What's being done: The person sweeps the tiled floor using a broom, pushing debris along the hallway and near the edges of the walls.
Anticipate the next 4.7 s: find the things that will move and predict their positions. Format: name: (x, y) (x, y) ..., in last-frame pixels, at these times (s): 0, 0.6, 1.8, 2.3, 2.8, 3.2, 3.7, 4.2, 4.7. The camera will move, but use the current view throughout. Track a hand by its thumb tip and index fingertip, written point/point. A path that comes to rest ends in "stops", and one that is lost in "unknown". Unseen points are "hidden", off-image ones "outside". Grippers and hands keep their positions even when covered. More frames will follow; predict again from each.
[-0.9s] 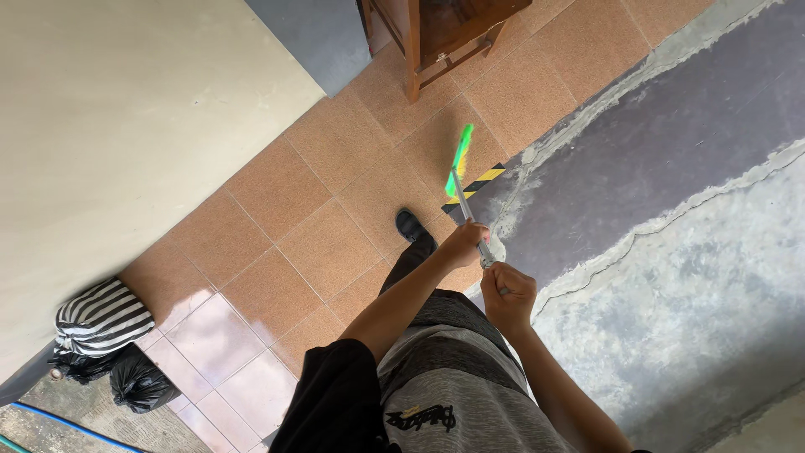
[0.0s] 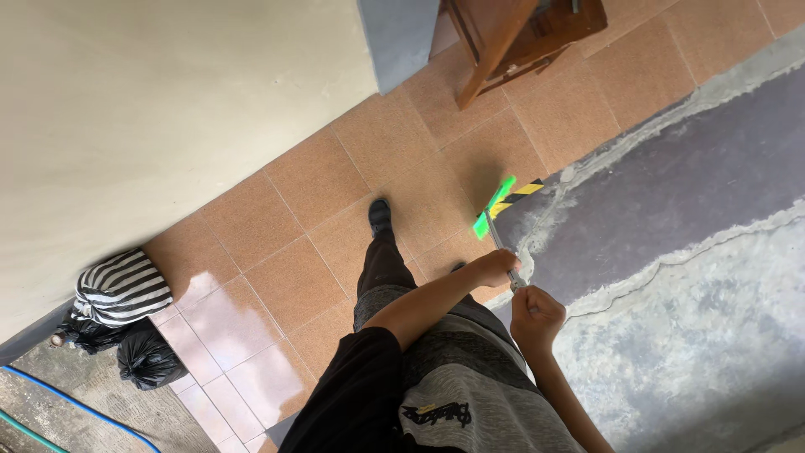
broom with green and yellow head: (494, 233) (338, 114) (439, 126) (440, 89) (494, 136) (438, 158) (515, 149) (568, 134) (586, 145)
left hand: (511, 272)/(512, 272) (371, 189)/(372, 192) (447, 198)/(449, 200) (440, 167)/(442, 170) (485, 211)/(487, 209) (460, 223)/(458, 223) (528, 202)/(532, 202) (579, 196)/(578, 198) (586, 195)/(590, 194)
right hand: (520, 287)/(533, 313) (382, 187)/(387, 211) (455, 175)/(461, 199) (473, 157)/(472, 181) (479, 206)/(491, 216) (487, 221)/(517, 240) (580, 189)/(595, 202) (668, 186)/(705, 196) (637, 190)/(658, 199)

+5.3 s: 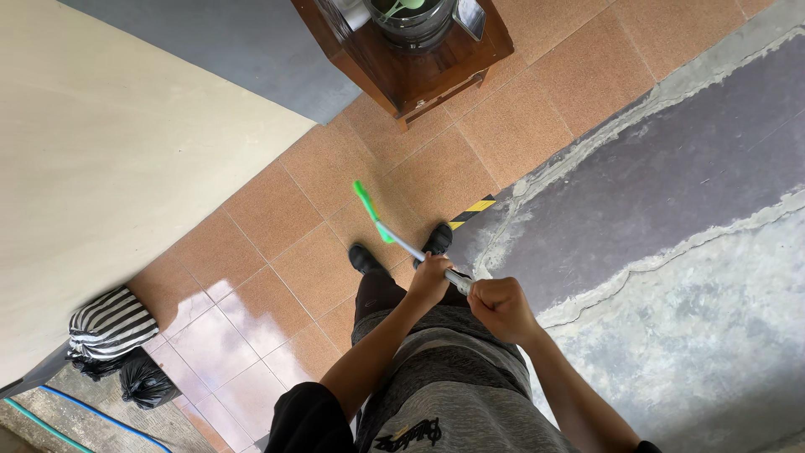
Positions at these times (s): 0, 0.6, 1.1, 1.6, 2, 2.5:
broom with green and yellow head: (402, 244) (472, 213) (376, 310) (469, 294) (439, 325) (598, 265)
left hand: (444, 274)/(451, 271) (489, 253)/(495, 252) (423, 317)/(426, 318) (490, 314)/(493, 315) (485, 337)/(489, 338) (599, 294)/(606, 294)
right hand: (470, 298)/(499, 306) (485, 291)/(505, 309) (447, 346)/(468, 362) (480, 384)/(499, 402) (529, 388)/(554, 408) (633, 356)/(663, 369)

